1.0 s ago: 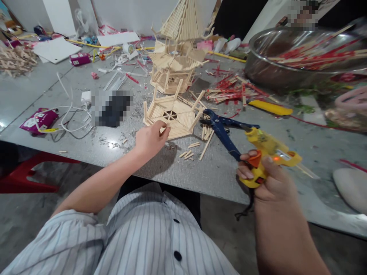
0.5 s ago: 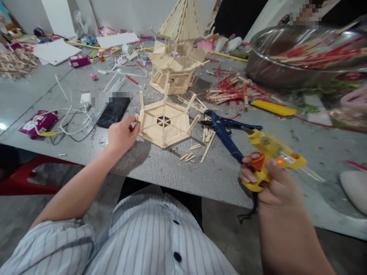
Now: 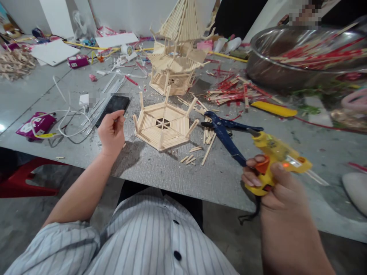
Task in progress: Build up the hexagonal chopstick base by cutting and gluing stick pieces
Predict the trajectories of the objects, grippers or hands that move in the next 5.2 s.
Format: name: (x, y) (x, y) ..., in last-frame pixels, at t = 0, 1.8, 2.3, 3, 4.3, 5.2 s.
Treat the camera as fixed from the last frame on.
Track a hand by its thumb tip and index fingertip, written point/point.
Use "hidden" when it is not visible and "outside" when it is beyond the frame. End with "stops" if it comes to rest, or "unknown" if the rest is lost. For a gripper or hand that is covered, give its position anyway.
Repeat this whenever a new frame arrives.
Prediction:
yellow hot glue gun: (276, 157) (297, 154) stops
hexagonal chopstick base: (163, 124) (163, 124) (162, 124) (163, 116) stops
left hand: (122, 120)/(124, 114) (128, 124)/(126, 128) (131, 130)/(131, 128) (139, 127)/(136, 128) (140, 126)/(143, 126) (149, 129)/(147, 130)
right hand: (274, 166)/(259, 162) (289, 131)/(314, 134) (187, 136)/(191, 126) (188, 122)/(187, 121) (186, 131)/(183, 130) (167, 149)/(165, 137)

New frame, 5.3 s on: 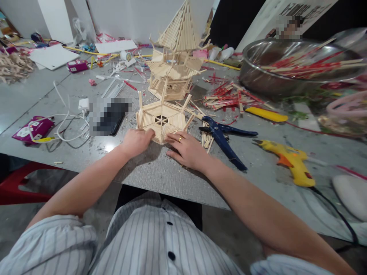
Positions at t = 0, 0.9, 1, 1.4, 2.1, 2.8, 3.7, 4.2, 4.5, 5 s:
left hand: (151, 136)/(149, 136) (181, 174)/(172, 173) (186, 180)/(177, 179) (167, 164)/(155, 165) (138, 121)/(134, 125) (142, 121)/(134, 121) (141, 121)/(135, 125) (141, 112)/(133, 117) (141, 112)/(136, 116) (136, 111)/(135, 115)
right hand: (167, 153)/(165, 141) (172, 151)/(161, 142) (169, 157)/(157, 149) (169, 154)/(166, 155) (171, 152)/(169, 152) stops

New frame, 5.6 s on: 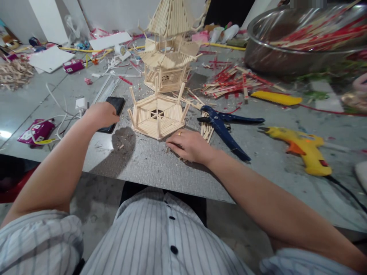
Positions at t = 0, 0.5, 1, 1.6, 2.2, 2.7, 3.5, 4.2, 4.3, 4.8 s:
long wooden chopstick: (210, 135) (210, 135) (210, 135) (195, 154) (193, 146) (191, 142) (188, 136) (190, 140) (184, 144) (174, 133)
left hand: (116, 118)/(113, 122) (161, 159)/(161, 166) (183, 147)/(186, 145) (186, 145)/(183, 148) (181, 147)/(185, 148) (184, 148)/(184, 149) (179, 144)/(183, 143) (180, 151)/(172, 107) (185, 148)/(194, 128) (176, 137)/(182, 133)
right hand: (168, 145)/(167, 145) (185, 127)/(182, 127) (213, 141)/(205, 141) (206, 145)/(202, 150) (206, 143)/(201, 147) (206, 140)/(197, 144) (197, 140)/(193, 143) (203, 135)/(196, 134) (200, 139)/(193, 139) (200, 142)/(194, 143)

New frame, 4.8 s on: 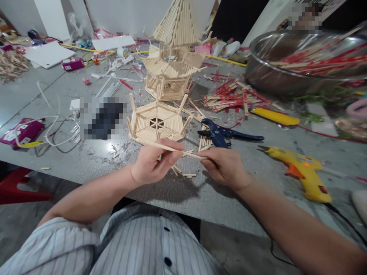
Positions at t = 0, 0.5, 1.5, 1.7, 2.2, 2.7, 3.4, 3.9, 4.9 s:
long wooden chopstick: (175, 150) (182, 136) (160, 143) stops
left hand: (178, 156)/(184, 152) (193, 185)/(176, 184) (131, 137)/(130, 136) (132, 134)/(131, 135) (132, 135)/(131, 136) (132, 135)/(131, 135) (132, 136)/(131, 135) (132, 135)/(130, 134) (127, 135)/(124, 133)
right hand: (201, 159)/(194, 158) (202, 149)/(197, 152) (184, 152)/(180, 155) (183, 152)/(180, 154) (183, 153)/(180, 154) (183, 153)/(179, 154) (182, 155)/(177, 156) (182, 154)/(177, 156) (182, 151)/(178, 157)

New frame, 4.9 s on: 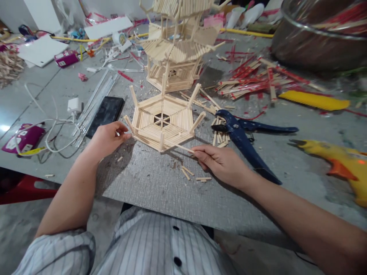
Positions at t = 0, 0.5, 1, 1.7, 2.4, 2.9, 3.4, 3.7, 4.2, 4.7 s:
blue cutting pliers: (239, 129) (239, 129) (239, 129) (239, 129) (239, 129) (239, 129) (236, 124) (267, 107) (362, 89) (333, 103)
long wooden chopstick: (166, 143) (165, 143) (165, 144) (172, 146) (172, 147) (189, 121) hidden (238, 90) (280, 109) (268, 111)
left hand: (130, 135)/(126, 133) (133, 137)/(132, 133) (132, 141)/(128, 143) (157, 142)/(159, 149) (156, 140)/(158, 148) (155, 126)/(159, 127) (206, 107)/(194, 121) (224, 130)/(210, 137) (236, 154)/(217, 151) (220, 148)/(213, 150)
right hand: (194, 152)/(189, 157) (192, 153)/(187, 156) (191, 155)/(188, 157) (192, 156)/(190, 157) (191, 156)/(187, 157) (221, 145)/(218, 126) (231, 140)/(241, 136) (259, 128)/(260, 120) outside/(309, 123) (361, 125)/(296, 131)

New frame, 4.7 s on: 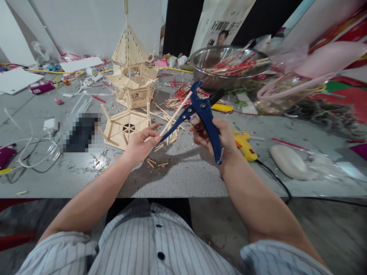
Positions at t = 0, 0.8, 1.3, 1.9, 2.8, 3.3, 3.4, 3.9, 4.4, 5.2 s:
blue cutting pliers: (202, 109) (188, 123) (181, 129) (172, 139) (172, 139) (172, 139) (172, 139) (171, 136) (173, 136) (180, 132)
long wooden chopstick: (177, 115) (178, 115) (168, 107) (176, 114) (177, 114) (178, 114) (178, 113) (175, 111) (181, 115) (177, 121)
left hand: (162, 139)/(160, 141) (166, 139)/(164, 142) (157, 131)/(153, 134) (162, 136)/(155, 140) (163, 135)/(152, 139) (161, 136)/(151, 140) (161, 136)/(152, 140) (160, 137)/(153, 139) (164, 140)/(160, 141) (158, 138)/(159, 142)

